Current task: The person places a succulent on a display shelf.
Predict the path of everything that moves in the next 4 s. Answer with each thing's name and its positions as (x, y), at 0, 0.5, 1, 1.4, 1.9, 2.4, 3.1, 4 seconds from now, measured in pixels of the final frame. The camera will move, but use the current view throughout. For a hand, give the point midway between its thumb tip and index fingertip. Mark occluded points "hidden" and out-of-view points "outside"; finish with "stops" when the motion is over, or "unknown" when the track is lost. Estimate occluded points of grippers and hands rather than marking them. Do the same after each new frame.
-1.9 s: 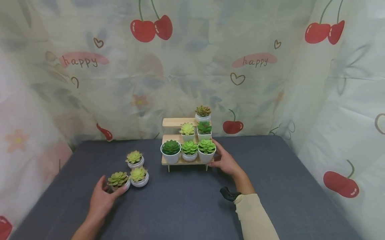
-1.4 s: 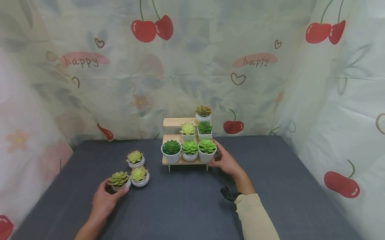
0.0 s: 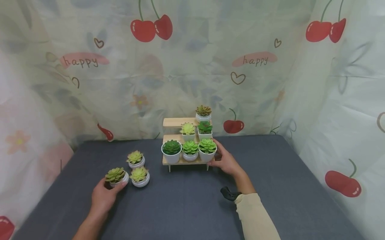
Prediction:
olive green succulent in round white pot: (117, 178) (118, 164) (130, 150) (141, 143) (151, 137) (157, 132) (161, 132) (164, 133)
left hand: (121, 178) (123, 163) (135, 150) (145, 144) (156, 136) (162, 133) stops

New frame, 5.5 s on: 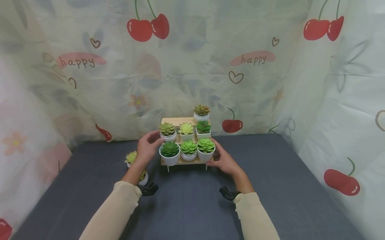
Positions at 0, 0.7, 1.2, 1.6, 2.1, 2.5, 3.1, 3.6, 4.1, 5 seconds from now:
left hand: (163, 134) (165, 133) (159, 134) (151, 135) (140, 146) (130, 158) (130, 173) (136, 174) (142, 175) (149, 170)

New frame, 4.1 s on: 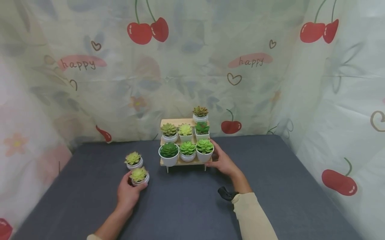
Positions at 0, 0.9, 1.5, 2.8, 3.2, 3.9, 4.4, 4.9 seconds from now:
pale green succulent in round white pot: (140, 177) (146, 172) (145, 158) (148, 125) (152, 119) (156, 117) (158, 117) (163, 117)
left hand: (141, 176) (149, 171) (147, 157) (150, 123) (155, 119) (157, 116) (160, 117) (161, 118)

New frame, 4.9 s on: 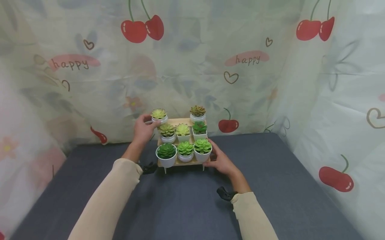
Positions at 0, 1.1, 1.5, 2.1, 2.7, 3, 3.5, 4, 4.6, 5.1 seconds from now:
pale green succulent in round white pot: (159, 117) (173, 115) (176, 115) (179, 115) stops
left hand: (158, 118) (170, 118) (173, 119) (177, 120) (177, 122) (170, 122) (155, 134) (136, 145) (124, 155) (130, 159)

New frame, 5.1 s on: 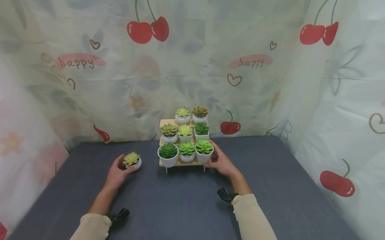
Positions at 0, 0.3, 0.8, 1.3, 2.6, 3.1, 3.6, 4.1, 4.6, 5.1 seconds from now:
small yellow-green succulent in round white pot: (132, 161) (132, 162) (132, 161) (132, 159) (128, 146) (134, 135) (142, 125) (149, 119) (154, 119) (157, 118)
left hand: (132, 158) (134, 159) (134, 160) (134, 160) (130, 144) (137, 133) (145, 124) (152, 120) (156, 119) (158, 119)

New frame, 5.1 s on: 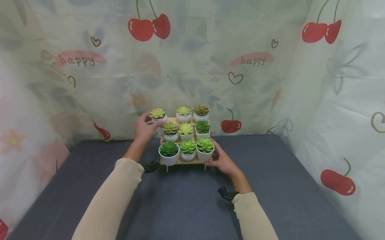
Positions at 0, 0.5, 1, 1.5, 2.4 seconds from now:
small yellow-green succulent in round white pot: (158, 116) (161, 115) (164, 114) (168, 113) (168, 113)
left hand: (159, 117) (159, 117) (162, 117) (164, 117) (155, 127)

